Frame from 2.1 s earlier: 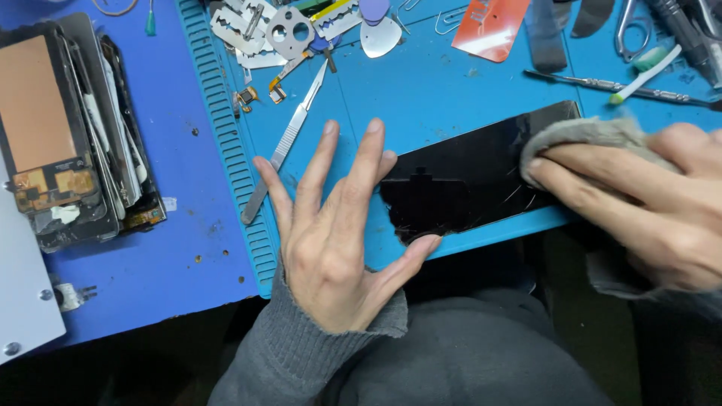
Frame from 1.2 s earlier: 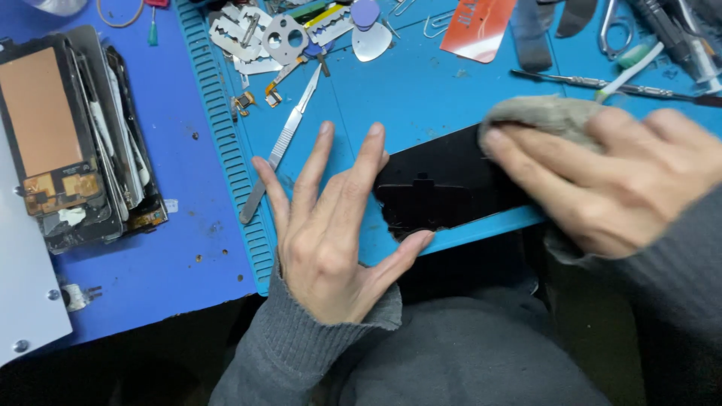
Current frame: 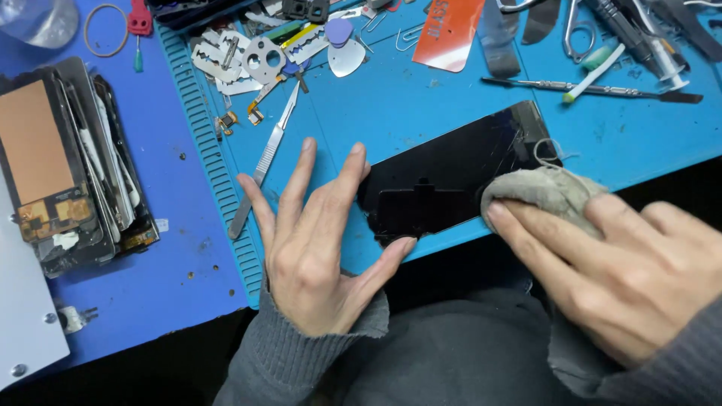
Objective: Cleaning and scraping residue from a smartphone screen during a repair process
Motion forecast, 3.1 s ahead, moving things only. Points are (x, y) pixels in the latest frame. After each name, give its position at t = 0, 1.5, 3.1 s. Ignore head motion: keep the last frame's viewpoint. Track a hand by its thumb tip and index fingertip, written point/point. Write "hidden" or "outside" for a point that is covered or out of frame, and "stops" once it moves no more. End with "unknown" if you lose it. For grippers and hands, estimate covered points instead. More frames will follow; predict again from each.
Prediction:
grey cleaning cloth: (544, 194) (701, 152) (667, 187)
right hand: (549, 234)/(495, 184) (682, 144)/(656, 121) (674, 251)/(606, 187)

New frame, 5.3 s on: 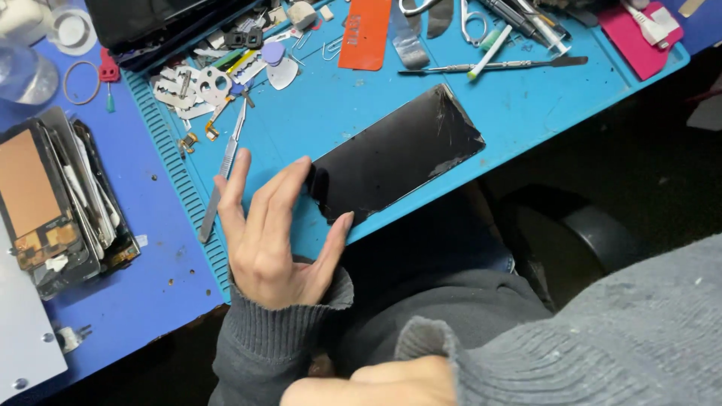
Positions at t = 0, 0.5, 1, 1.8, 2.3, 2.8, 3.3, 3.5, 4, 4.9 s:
double-ended metal spudger: (494, 67) (491, 77) (497, 68) (572, 51) (551, 83) (568, 81) (561, 96) (557, 93) (552, 116) (563, 114)
left hand: (342, 210)/(303, 169) (346, 211)/(307, 167) (330, 217)/(291, 163) (340, 222)/(294, 165) (339, 219)/(288, 167) (350, 233)/(306, 180) (349, 230)/(313, 183) stops
right hand: outside/(341, 404) (476, 89)/(472, 71) (510, 70)/(542, 64) (532, 53)/(561, 32) (511, 83)/(519, 53) (525, 84)/(517, 112) (515, 103)/(507, 128) (512, 105)/(506, 130) (516, 105)/(510, 124) (523, 104)/(524, 120)

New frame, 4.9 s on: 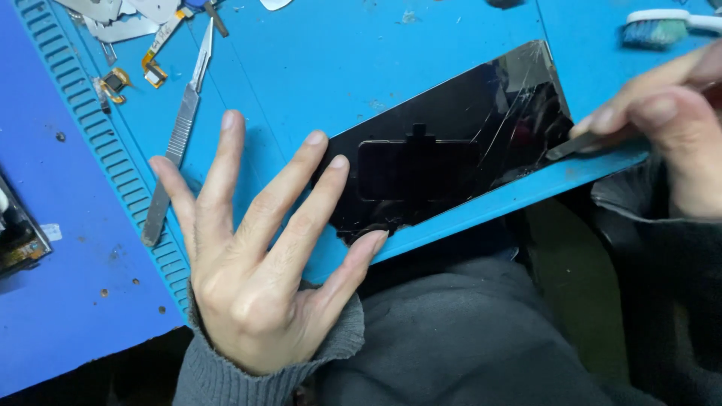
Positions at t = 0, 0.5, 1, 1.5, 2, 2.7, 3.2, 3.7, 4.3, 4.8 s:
double-ended metal spudger: (660, 107) (662, 115) (642, 128) (647, 120) (631, 147) (626, 129) (625, 132) (622, 139) (632, 127) (620, 150)
right hand: (630, 90)/(617, 109) (627, 93)/(612, 125) (619, 93)/(603, 126) (627, 103)/(600, 129) (610, 113)/(606, 123) (602, 104)/(581, 130) (617, 95)/(590, 125) (590, 114)/(596, 120) (604, 117)/(570, 141) (604, 124)/(575, 149)

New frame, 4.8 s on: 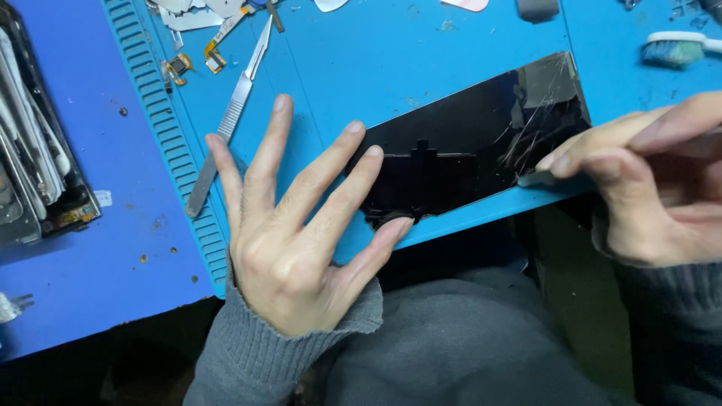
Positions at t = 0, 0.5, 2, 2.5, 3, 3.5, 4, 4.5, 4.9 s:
double-ended metal spudger: (643, 151) (659, 125) (656, 148) (640, 164) (639, 162) (664, 140) (665, 151) (653, 149) (654, 135)
right hand: (629, 124)/(596, 150) (629, 122)/(617, 141) (614, 139)/(605, 155) (593, 147)/(601, 154) (598, 134)/(607, 148) (623, 128)/(603, 154) (655, 120)/(610, 145) (638, 114)/(629, 135) (634, 115)/(623, 125)

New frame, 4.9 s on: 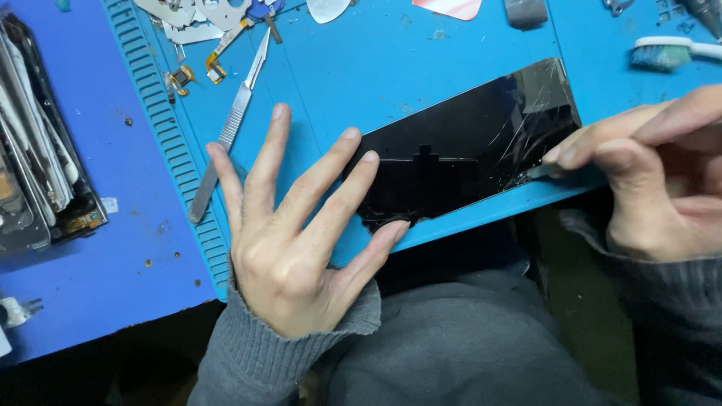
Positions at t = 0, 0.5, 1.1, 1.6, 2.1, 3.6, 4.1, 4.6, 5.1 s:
double-ended metal spudger: (649, 143) (654, 117) (635, 109) (650, 90) (652, 88) (656, 111) (682, 86) (695, 86) outside
left hand: (408, 216)/(376, 158) (404, 215)/(375, 159) (407, 216)/(376, 159) (407, 217)/(375, 160) (406, 219)/(374, 162) (404, 223)/(375, 166) (405, 223)/(375, 165) (403, 223)/(375, 164) (397, 226)/(370, 166)
right hand: (628, 124)/(618, 133) (631, 107)/(601, 130) (595, 112)/(585, 120) (602, 103)/(600, 101) (603, 98)/(610, 95) (601, 113)/(606, 108) (621, 94)/(631, 93) (639, 88)/(622, 106) outside/(708, 38)

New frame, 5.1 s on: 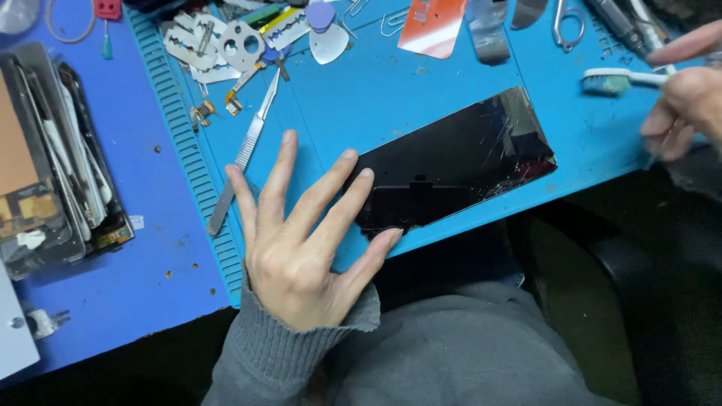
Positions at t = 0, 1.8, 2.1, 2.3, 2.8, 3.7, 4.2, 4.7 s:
grey cleaning cloth: hidden hidden (677, 191) (681, 171) (520, 192) (476, 191) (474, 161) (450, 234)
double-ended metal spudger: (677, 118) (649, 97) stops
left hand: (396, 225)/(371, 176) (389, 223)/(357, 174) (392, 218)/(362, 172) (392, 220)/(362, 177) (394, 230)/(364, 186) (399, 231)/(367, 184) (376, 222)/(368, 186) (376, 224)/(369, 189)

